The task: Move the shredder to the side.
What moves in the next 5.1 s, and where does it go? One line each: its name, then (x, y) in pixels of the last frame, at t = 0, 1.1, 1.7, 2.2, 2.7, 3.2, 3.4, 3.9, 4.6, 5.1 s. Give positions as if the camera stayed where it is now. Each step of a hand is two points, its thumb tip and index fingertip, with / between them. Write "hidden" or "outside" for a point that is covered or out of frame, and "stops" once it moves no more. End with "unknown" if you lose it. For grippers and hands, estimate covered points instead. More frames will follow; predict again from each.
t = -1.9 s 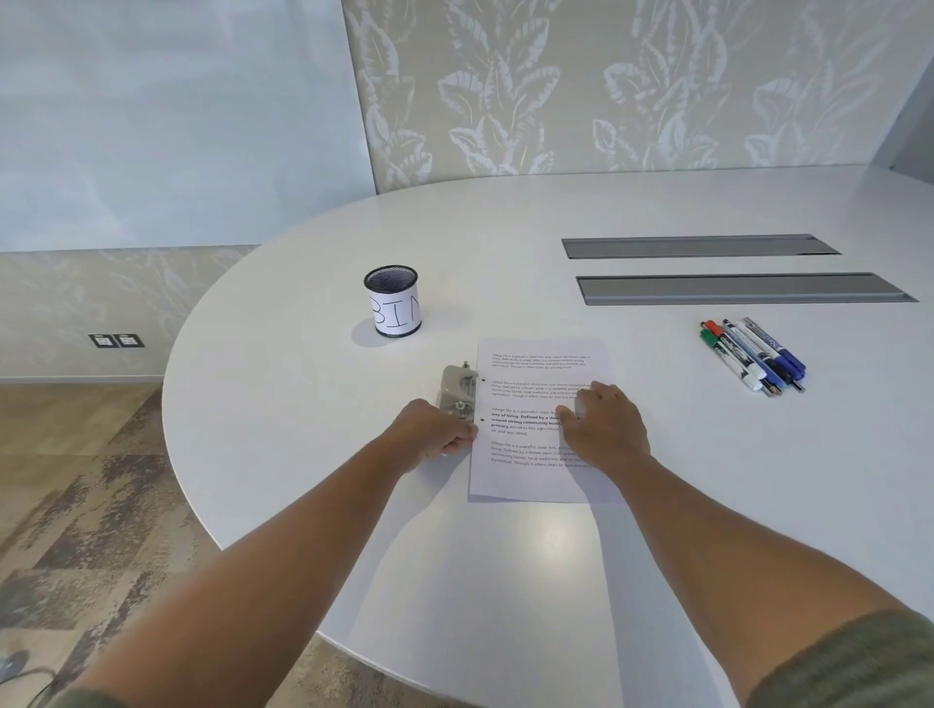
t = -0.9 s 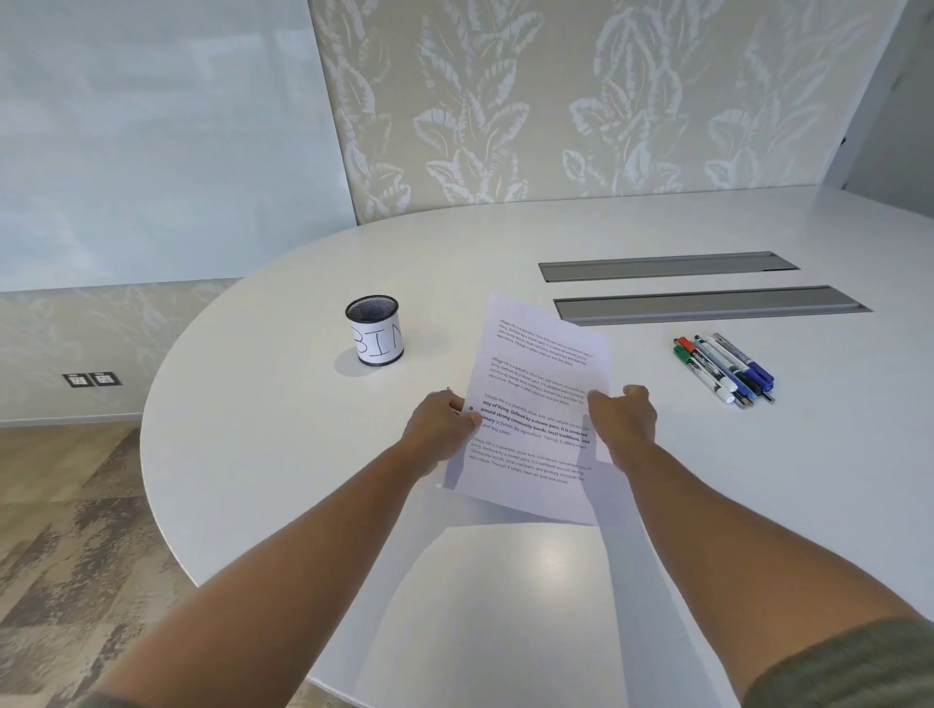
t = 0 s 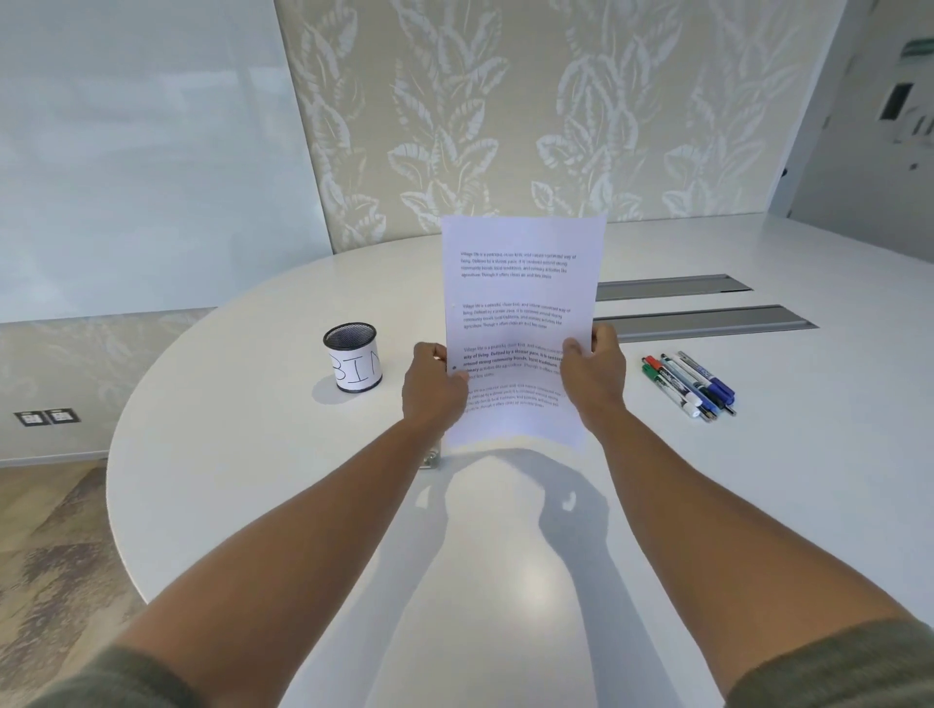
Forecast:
printed sheet of paper: (520, 330) (522, 339) (506, 303) (488, 301) (478, 340) stops
left hand: (459, 371)/(446, 358) (461, 431)/(470, 432) (451, 381)/(459, 381) (440, 355)/(450, 354) (443, 365)/(425, 358) (451, 380)/(427, 354) (450, 377)/(432, 353) (447, 374)/(431, 354) (425, 385)/(421, 388) (409, 411)/(396, 439)
right hand: (576, 345)/(577, 341) (581, 436)/(581, 428) (574, 382)/(565, 370) (551, 354)/(545, 339) (540, 369)/(538, 363) (532, 375)/(536, 367) (531, 375)/(535, 368) (531, 378)/(541, 365) (502, 409)/(510, 393) (478, 436)/(483, 426)

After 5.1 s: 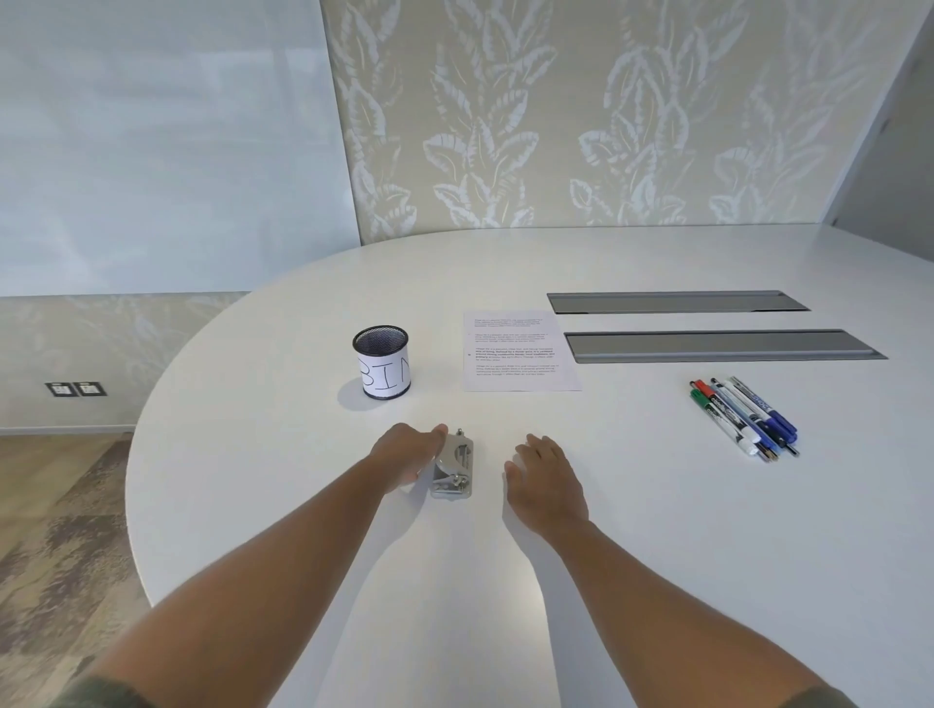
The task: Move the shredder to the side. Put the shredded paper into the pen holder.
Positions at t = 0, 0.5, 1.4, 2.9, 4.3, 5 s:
small grey hole punch (shredder): (454, 466) (452, 465) (350, 459) (325, 468) stops
left hand: (440, 427)/(426, 457) (445, 454)/(438, 464) (334, 443)/(337, 452) (448, 487)/(449, 473) (463, 484)/(455, 484) (451, 477)/(454, 486)
right hand: (513, 460)/(517, 447) (513, 470)/(515, 455) (515, 473)/(513, 462) (496, 462)/(496, 462) (485, 449)/(490, 439) (484, 450)/(487, 438)

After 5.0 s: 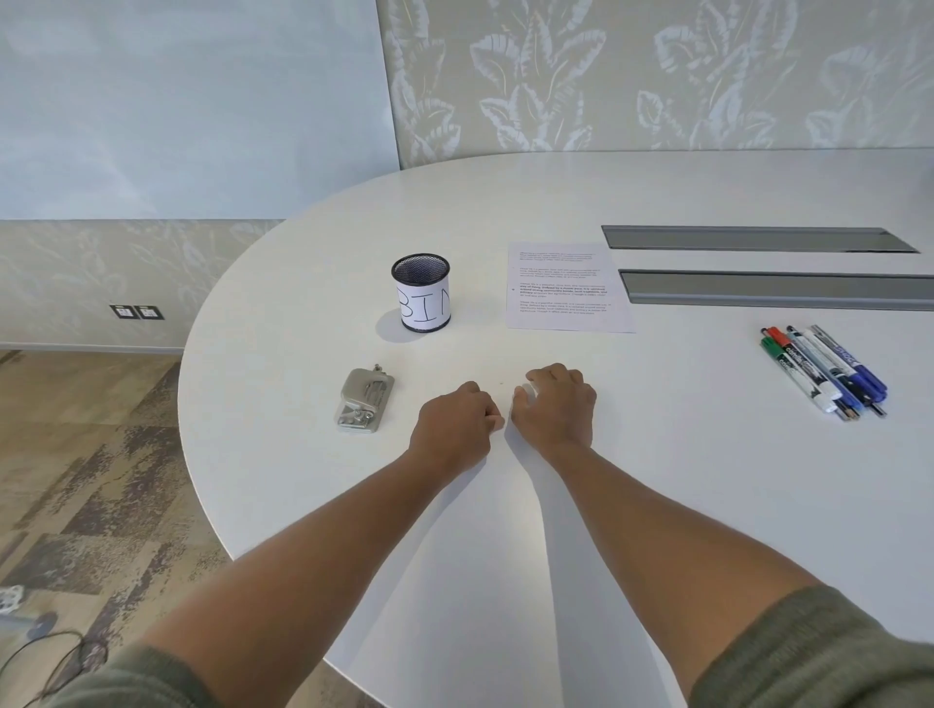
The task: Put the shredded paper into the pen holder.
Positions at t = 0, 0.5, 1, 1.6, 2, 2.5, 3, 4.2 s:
tiny paper scraps: (501, 384) (501, 384) hidden hidden hidden hidden (506, 370) (428, 253)
left hand: (490, 415)/(493, 423) (472, 406)/(481, 416) (454, 398)/(466, 404) (480, 412)/(492, 415) (470, 422)/(510, 420) (456, 428)/(495, 432) (427, 394)/(464, 385) (421, 249)/(417, 251)
right hand: (526, 389)/(529, 378) (529, 387)/(529, 378) (508, 381)/(504, 384) (513, 387)/(513, 389) (515, 385)/(519, 385) (520, 386)/(521, 390) (522, 378)/(528, 371) (433, 254)/(435, 261)

